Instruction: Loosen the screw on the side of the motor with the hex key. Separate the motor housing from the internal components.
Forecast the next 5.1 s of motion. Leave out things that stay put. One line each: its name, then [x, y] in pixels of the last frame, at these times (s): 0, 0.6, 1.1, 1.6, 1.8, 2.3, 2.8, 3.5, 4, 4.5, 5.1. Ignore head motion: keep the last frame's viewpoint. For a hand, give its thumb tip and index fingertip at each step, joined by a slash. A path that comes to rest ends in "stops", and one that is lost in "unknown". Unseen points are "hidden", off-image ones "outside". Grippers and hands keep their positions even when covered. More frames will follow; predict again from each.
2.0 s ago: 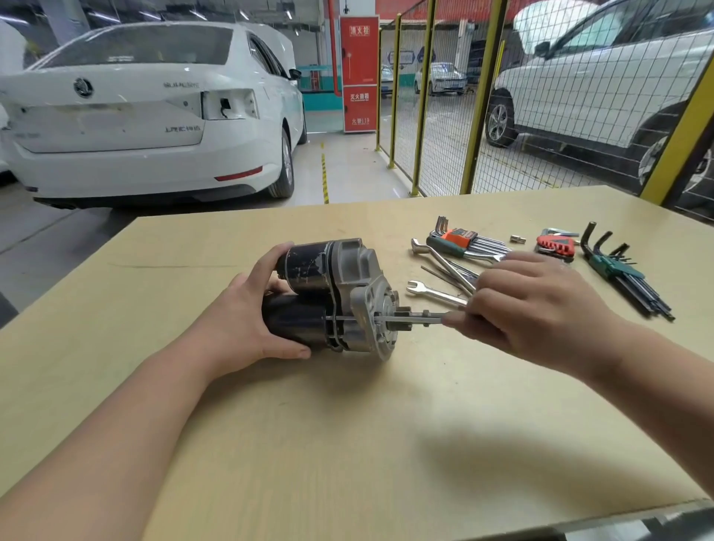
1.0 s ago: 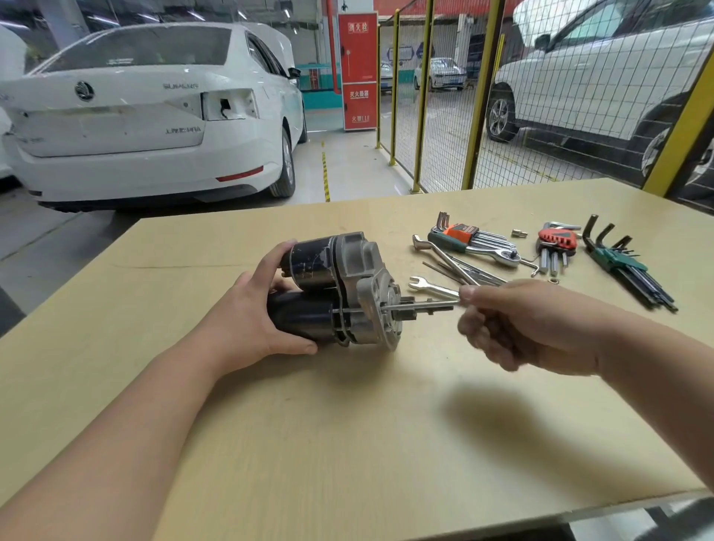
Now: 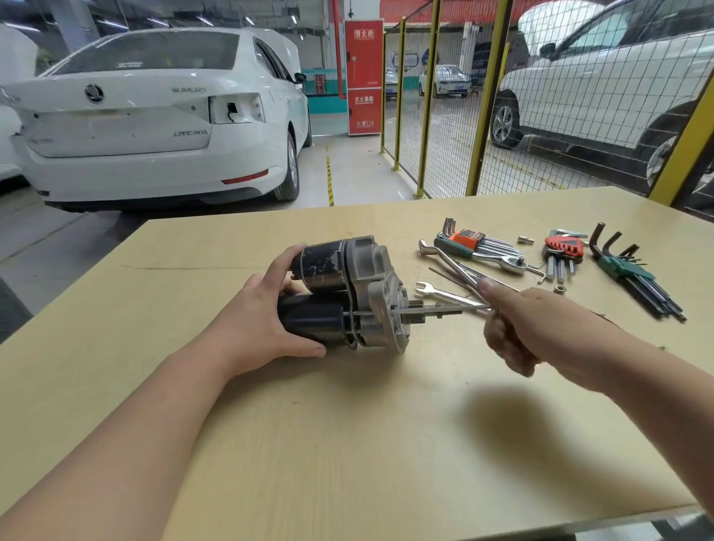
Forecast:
large silver hex key: [444, 310] [449, 314] [446, 316] [443, 321] [449, 316] [449, 311] [460, 353] stops
black cylindrical motor body: [312, 318] [312, 317] [312, 319] [310, 319] [311, 320] [312, 319] [302, 319] [256, 307] [250, 310] [244, 313] [244, 313]
gray cast metal housing: [379, 292] [379, 294] [380, 295] [380, 296] [380, 295] [379, 292] [371, 291] [390, 279] [403, 288] [453, 224] [503, 241]
solenoid and pinion drive assembly: [325, 267] [325, 267] [326, 267] [325, 268] [324, 267] [327, 266] [319, 267] [344, 278] [357, 287] [381, 292] [427, 292]
left hand: [325, 353]/[307, 240] [324, 353]/[307, 240] [324, 355]/[308, 241] [324, 355]/[309, 242] [326, 354]/[310, 242] [327, 352]/[308, 239] [321, 352]/[298, 237] [272, 335]/[266, 280] [343, 315]/[318, 240] [390, 337]/[354, 240] [488, 309]/[438, 213]
right hand: [474, 275]/[497, 349] [475, 274]/[485, 344] [478, 293]/[494, 329] [470, 334]/[498, 325] [490, 276]/[496, 356] [486, 312]/[477, 310] [445, 317]/[448, 263] [372, 280]/[362, 225] [380, 303]/[374, 247] [438, 238]/[438, 228] [523, 208]/[454, 221]

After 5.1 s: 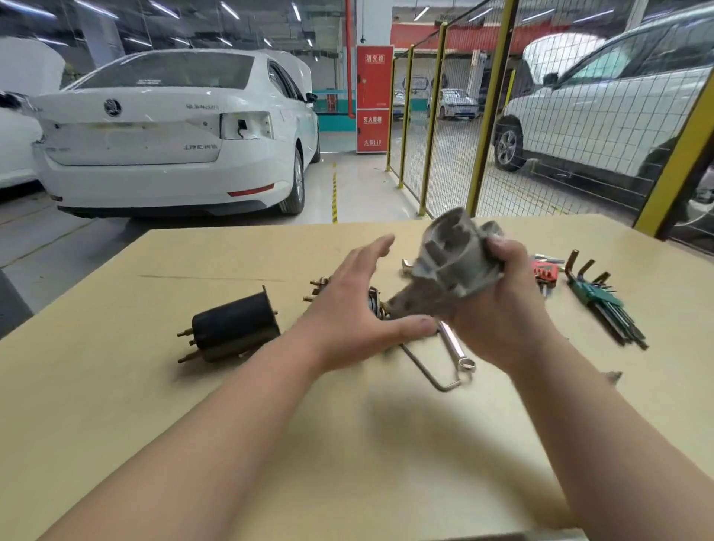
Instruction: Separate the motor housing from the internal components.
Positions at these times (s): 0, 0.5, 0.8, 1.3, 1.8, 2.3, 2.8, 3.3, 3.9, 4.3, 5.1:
gray cast metal housing: [448, 265] [347, 237] [344, 285] [304, 314] [303, 328] [308, 366] stops
solenoid and pinion drive assembly: [374, 303] [374, 303] [374, 303] [374, 303] [341, 299] [379, 293] [390, 281] [401, 295] [397, 297] [393, 298] [384, 299]
long bolt: [389, 244] [385, 238] [385, 300] [355, 372] stops
metal solenoid plunger: hidden hidden hidden hidden hidden hidden [390, 260] [402, 275] [405, 279] [403, 281] [381, 281]
left hand: [437, 327]/[403, 236] [366, 260]/[340, 261] [358, 322]/[331, 289] [320, 355]/[296, 320] [336, 358]/[310, 309] [372, 282]/[345, 298] [382, 275]/[379, 231] [393, 287]/[402, 247] [397, 290]/[407, 247] [393, 296]/[404, 252] [369, 298]/[382, 258]
right hand: [475, 236]/[418, 244] [420, 277]/[392, 295] [385, 291]/[374, 303] [364, 335]/[363, 319] [341, 308]/[365, 310] [379, 297]/[393, 281] [434, 273]/[426, 263] [514, 302]/[519, 302] [512, 289]/[520, 296] [487, 225]/[470, 225] [418, 273]/[412, 258]

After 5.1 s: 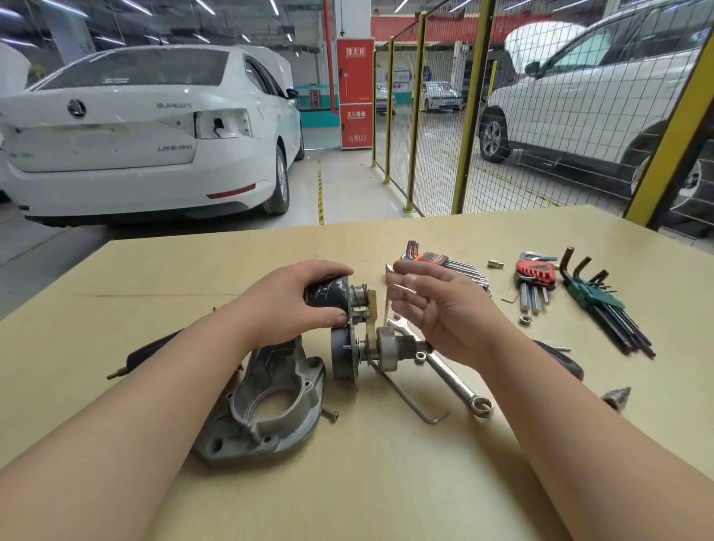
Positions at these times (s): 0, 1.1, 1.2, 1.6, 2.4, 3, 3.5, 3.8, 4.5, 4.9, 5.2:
solenoid and pinion drive assembly: [351, 331] [347, 338] [346, 337] [345, 333] [339, 343] [338, 341] [339, 349] [339, 351] [345, 355] [343, 349] [360, 341]
thin silver hex key: [388, 301] [351, 300] [352, 302] [350, 313] [416, 317] hidden hidden hidden hidden hidden hidden
metal solenoid plunger: [358, 296] [349, 299] [350, 299] [349, 297] [353, 303] [354, 298] [352, 302] [375, 265] [395, 286] [353, 278] [325, 285]
tan plastic fork lever: [371, 315] [346, 323] [345, 323] [346, 330] [354, 326] [360, 319] [368, 323] [373, 325] [403, 322] [370, 321] [329, 320]
left hand: [345, 316]/[358, 269] [337, 320]/[340, 272] [337, 320]/[340, 273] [339, 316]/[338, 272] [335, 332]/[337, 278] [332, 336]/[336, 275] [337, 342]/[338, 284] [334, 340]/[341, 290] [342, 346]/[349, 292] [342, 332]/[342, 283] [340, 297]/[332, 264]
right hand: [398, 286]/[391, 269] [371, 189]/[345, 204] [371, 197]/[346, 212] [363, 220]/[349, 259] [393, 275]/[402, 276] [354, 310]/[364, 311] [331, 312]/[333, 296] [376, 264]/[375, 273] [390, 286]/[392, 287] [362, 278]/[353, 259] [334, 275]/[335, 269]

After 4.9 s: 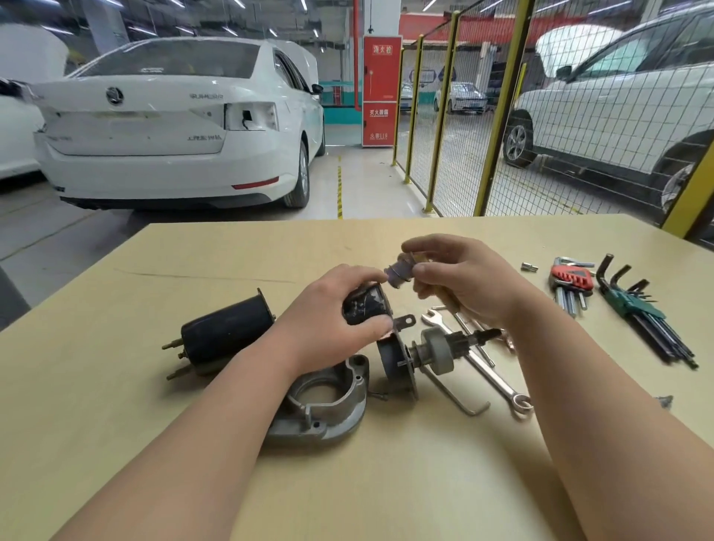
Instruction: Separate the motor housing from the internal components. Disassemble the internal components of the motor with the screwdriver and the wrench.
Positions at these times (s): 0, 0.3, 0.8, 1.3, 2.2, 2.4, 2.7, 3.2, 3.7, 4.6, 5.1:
solenoid and pinion drive assembly: [389, 337] [407, 330] [407, 330] [407, 330] [400, 322] [402, 323] [410, 322] [435, 272] [417, 295] [455, 354] [427, 346]
metal solenoid plunger: [400, 270] [375, 275] [357, 268] [341, 276] [327, 293] hidden hidden hidden hidden hidden hidden
tan plastic fork lever: [432, 307] [411, 299] [389, 259] [424, 268] hidden hidden hidden [380, 316] stops
left hand: [391, 320]/[391, 273] [390, 286]/[381, 255] [367, 267]/[369, 278] [353, 277]/[344, 265] [320, 290]/[321, 284] [306, 273]/[319, 268] [324, 299]/[323, 293] [313, 275]/[323, 282] [369, 246]/[383, 232] [451, 407]/[415, 352] [431, 399]/[386, 347]
right hand: [410, 270]/[401, 252] [386, 265]/[386, 259] [374, 266]/[370, 255] [423, 262]/[421, 270] [396, 320]/[389, 289] [398, 314]/[388, 289] [413, 306]/[399, 297] [444, 252]/[413, 253] [423, 262]/[371, 276] [467, 302]/[447, 355] [438, 315]/[432, 358]

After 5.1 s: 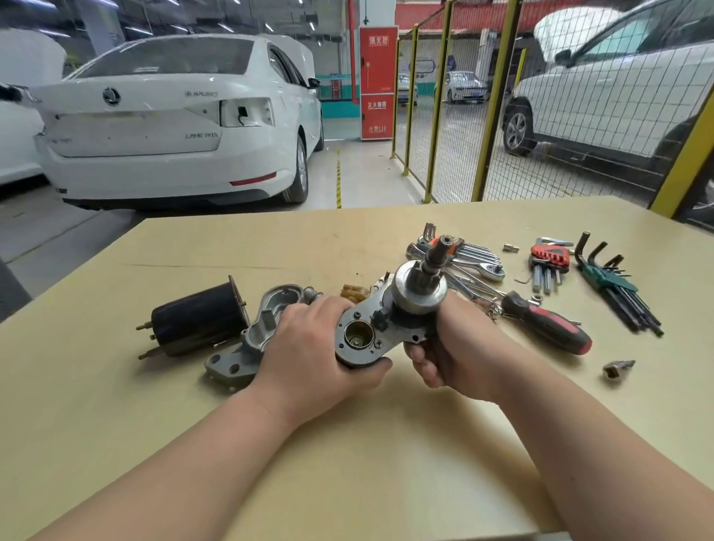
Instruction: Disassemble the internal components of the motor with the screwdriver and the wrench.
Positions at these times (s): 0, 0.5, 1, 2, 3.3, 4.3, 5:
solenoid and pinion drive assembly: [390, 315] [365, 310] [362, 333] [354, 303] [344, 304] stops
red and black screwdriver: [547, 323] [547, 323] [547, 323] [522, 312] [448, 348] stops
left hand: [396, 364]/[358, 320] [362, 348]/[344, 300] [350, 371]/[340, 307] [348, 334]/[327, 289] [339, 334]/[318, 283] stops
right hand: [407, 289]/[400, 329] [433, 260]/[420, 277] [525, 256]/[504, 257] [501, 292]/[492, 284] [416, 319]/[423, 332] [422, 311]/[431, 323] [423, 311]/[434, 325]

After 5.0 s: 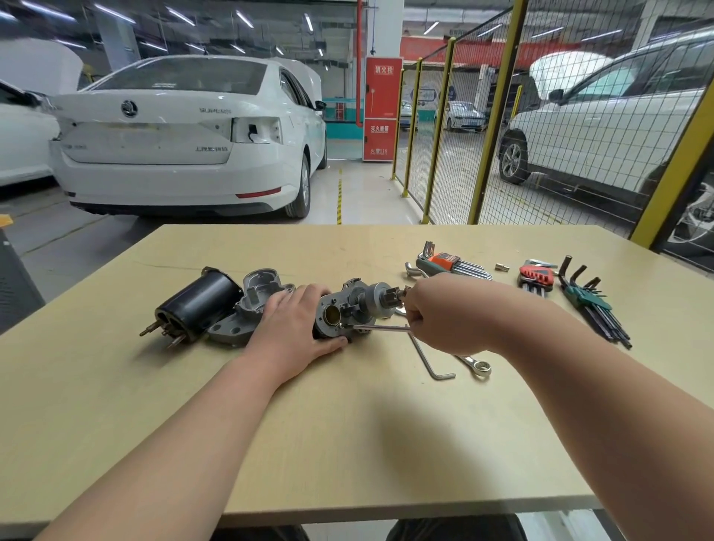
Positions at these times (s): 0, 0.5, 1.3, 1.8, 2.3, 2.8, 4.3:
solenoid and pinion drive assembly: [351, 309] [350, 307] [361, 288] [362, 283] [362, 286] [354, 288] [352, 290]
red and black screwdriver: [446, 329] [456, 330] [465, 288] [467, 282] [461, 284] [444, 324] [448, 347]
left hand: [349, 333]/[329, 288] [352, 336]/[332, 288] [349, 321]/[342, 316] [356, 310]/[354, 288] [344, 313]/[337, 309] [334, 322]/[339, 272] [343, 309]/[332, 275]
right hand: [423, 313]/[433, 325] [421, 314]/[426, 328] [488, 224]/[479, 274] [463, 264]/[473, 266] [479, 247]/[478, 269] [445, 321]/[444, 317] [454, 344]/[451, 342]

